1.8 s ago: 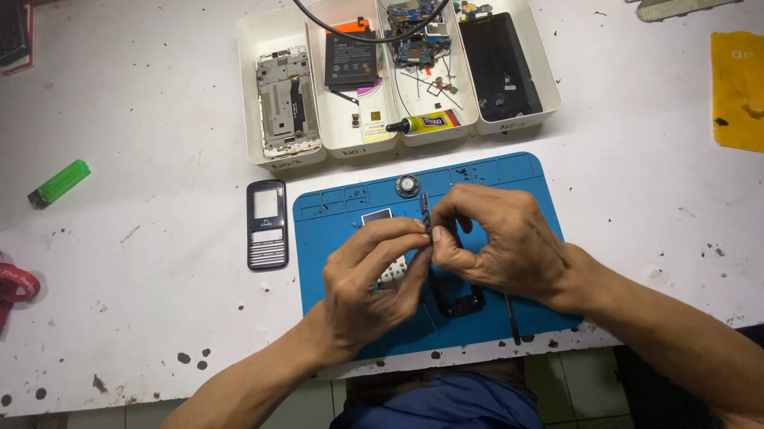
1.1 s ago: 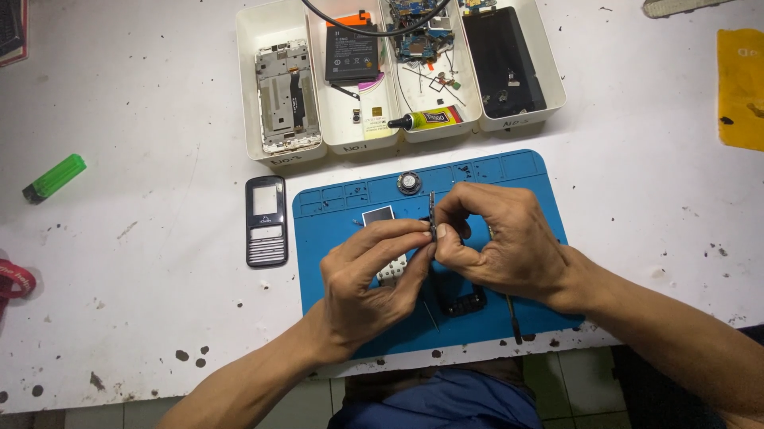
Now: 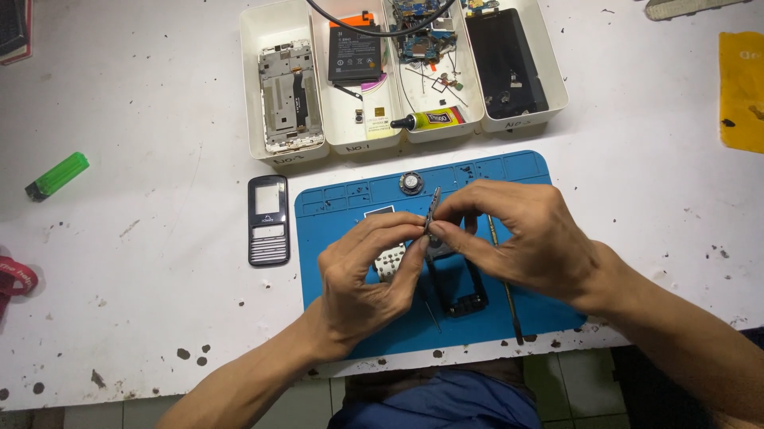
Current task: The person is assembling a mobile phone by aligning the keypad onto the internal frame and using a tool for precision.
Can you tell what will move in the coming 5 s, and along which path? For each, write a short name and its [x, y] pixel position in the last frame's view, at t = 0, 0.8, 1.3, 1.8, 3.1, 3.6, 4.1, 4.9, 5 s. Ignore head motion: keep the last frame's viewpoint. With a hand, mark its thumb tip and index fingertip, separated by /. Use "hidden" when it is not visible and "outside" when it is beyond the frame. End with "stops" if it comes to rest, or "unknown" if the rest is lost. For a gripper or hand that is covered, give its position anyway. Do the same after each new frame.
black phone keypad with grey rubber backing: [431, 213] [434, 216] [435, 215] [429, 210] [435, 226] stops
left hand: [426, 234]/[426, 232] [432, 241]/[435, 243] [430, 235]/[431, 233] [422, 230]/[421, 221] [431, 240]/[428, 232] [430, 242]/[430, 235] [432, 241]/[431, 236] [437, 244]/[432, 236] [436, 247]/[432, 236]

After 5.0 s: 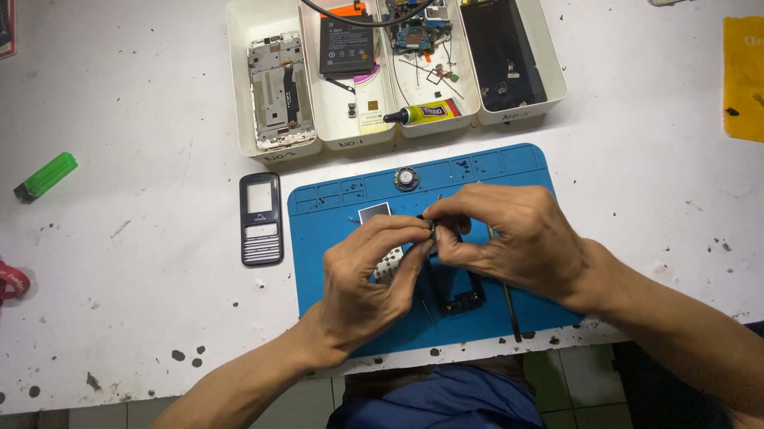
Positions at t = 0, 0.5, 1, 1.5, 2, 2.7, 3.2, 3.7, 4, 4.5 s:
black phone keypad with grey rubber backing: [432, 229] [432, 227] [425, 213] [424, 215] [428, 216] [423, 209] [416, 215] [408, 213] [413, 220] [418, 220]
left hand: [431, 245]/[427, 234] [430, 245]/[428, 235] [398, 215]/[401, 204] [398, 216]/[391, 193] [398, 219]/[405, 210] [397, 225]/[391, 196] [407, 222]/[397, 207] [413, 228]/[412, 198] [415, 232]/[417, 213] [415, 245]/[418, 219]
right hand: [435, 226]/[430, 218] [438, 219]/[426, 218] [454, 200]/[434, 160] [447, 214]/[435, 181] [449, 212]/[436, 182] [447, 215]/[440, 174] [443, 212]/[437, 183] [432, 209]/[434, 194] [429, 216]/[435, 205] [438, 221]/[448, 214]

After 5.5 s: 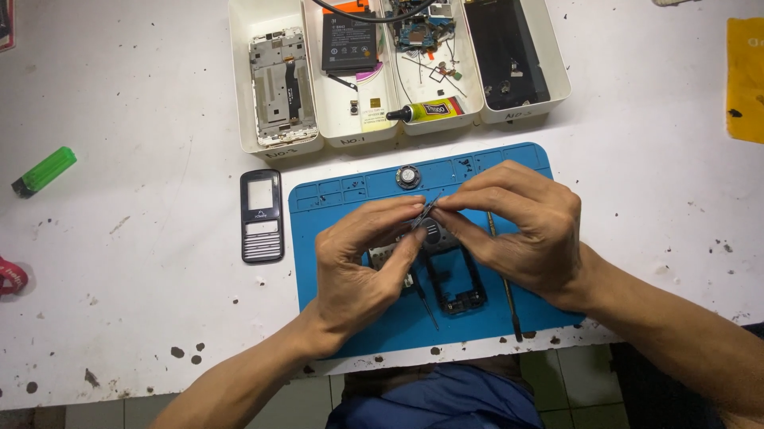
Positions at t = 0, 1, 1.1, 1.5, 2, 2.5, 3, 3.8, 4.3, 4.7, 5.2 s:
black phone keypad with grey rubber backing: [421, 218] [439, 223] [439, 224] [438, 227] [435, 230] [425, 222] [428, 221] [431, 231] [433, 232] [434, 231] [431, 223]
right hand: [433, 209]/[443, 200] [434, 209]/[431, 183] [434, 208]/[431, 183] [430, 217]/[428, 197] [433, 219]/[436, 209] [439, 216]/[427, 202] [431, 214]/[436, 206] [429, 221]/[434, 212] [432, 218]/[436, 214] [431, 225]/[437, 211] [439, 220]/[441, 208]

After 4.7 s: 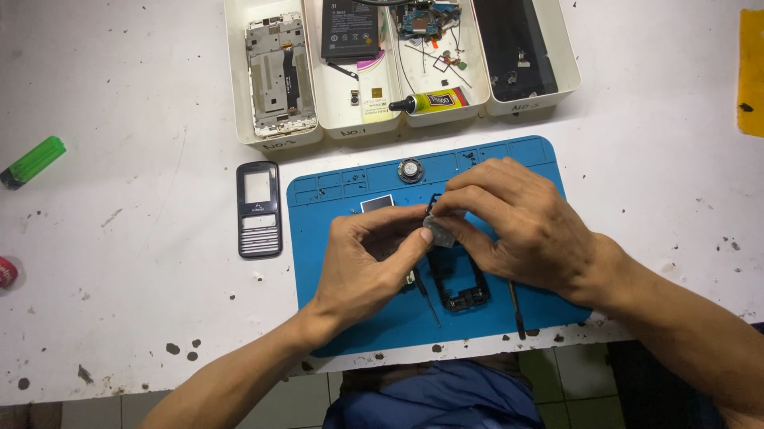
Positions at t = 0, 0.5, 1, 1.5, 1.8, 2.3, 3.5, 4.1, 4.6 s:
black phone keypad with grey rubber backing: [438, 226] [435, 218] [436, 210] [425, 208] [422, 207] stops
left hand: [431, 233]/[439, 211] [432, 233]/[438, 207] [428, 231]/[435, 203] [420, 221]/[423, 200] [417, 220]/[415, 197] [418, 219]/[414, 197] [423, 219]/[418, 199] [425, 223]/[426, 212] [421, 221]/[420, 205]
right hand: [434, 220]/[441, 206] [443, 215]/[445, 203] [447, 209]/[450, 202] [447, 207]/[447, 201] [450, 207]/[444, 190] [442, 208]/[429, 185] [438, 210]/[436, 193] [439, 216]/[442, 205] [473, 199]/[458, 149]

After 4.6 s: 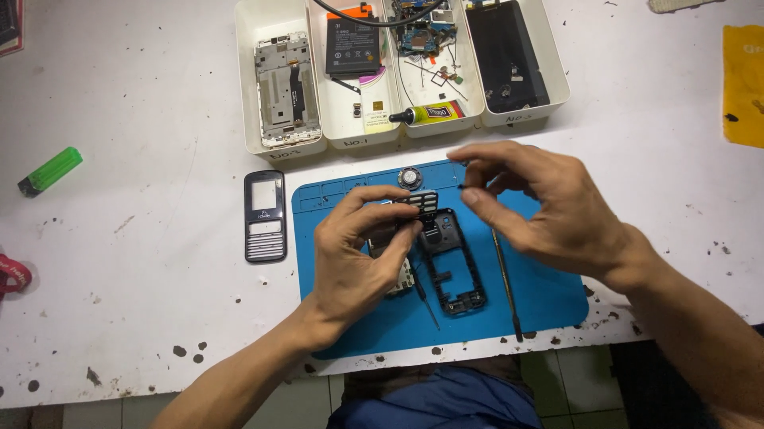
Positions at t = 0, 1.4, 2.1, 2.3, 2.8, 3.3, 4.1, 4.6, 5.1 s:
black phone keypad with grey rubber backing: [417, 211] [419, 209] [422, 210] [427, 217] [428, 221] [427, 220] [439, 235] [438, 232] [446, 216]
small black key cap: [461, 186] [552, 219] [552, 220] [552, 220] [552, 220] [552, 220] [552, 220] hidden hidden
left hand: [419, 226]/[419, 210] [419, 226]/[419, 209] [421, 227]/[421, 210] [424, 228]/[425, 208] [426, 231]/[427, 208] [425, 230]/[426, 208] [438, 249]/[423, 178] [423, 231]/[410, 189] [444, 254]/[445, 211]
right hand: [469, 204]/[453, 157] [561, 232]/[555, 214] [566, 231]/[554, 204] [570, 259]/[564, 233] [567, 249]/[558, 235] [559, 260]/[545, 229] [507, 228]/[489, 204] [462, 224]/[433, 206] [471, 212]/[470, 188]

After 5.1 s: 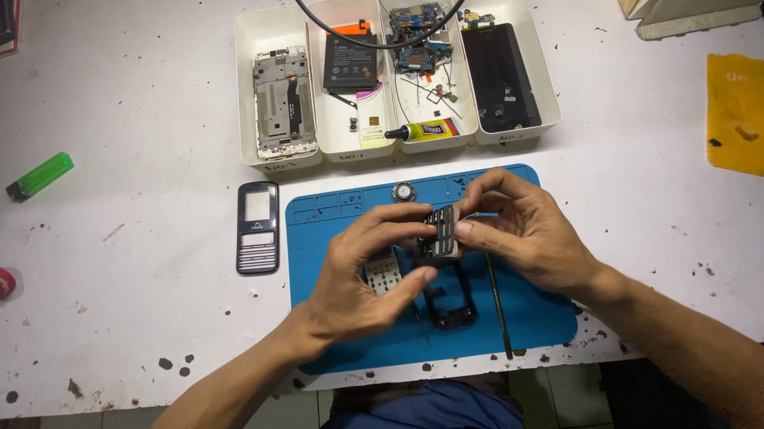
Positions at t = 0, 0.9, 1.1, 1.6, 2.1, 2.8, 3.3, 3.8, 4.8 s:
black phone keypad with grey rubber backing: [438, 232] [428, 237] [417, 225] [414, 223] [414, 225] [414, 227] [415, 226] [417, 229] [414, 224]
left hand: [435, 271]/[437, 228] [428, 256]/[436, 227] [413, 242]/[423, 223] [414, 239]/[418, 224] [413, 240]/[419, 227] [411, 241]/[415, 227] [415, 241]/[413, 221] [414, 243]/[417, 234] [413, 239]/[417, 223]
right hand: [463, 228]/[462, 204] [439, 234]/[442, 236] [433, 225]/[432, 223] [424, 226]/[431, 221] [423, 232]/[432, 225] [422, 236]/[433, 224] [423, 229]/[427, 221] [417, 240]/[432, 229] [423, 233]/[427, 219]

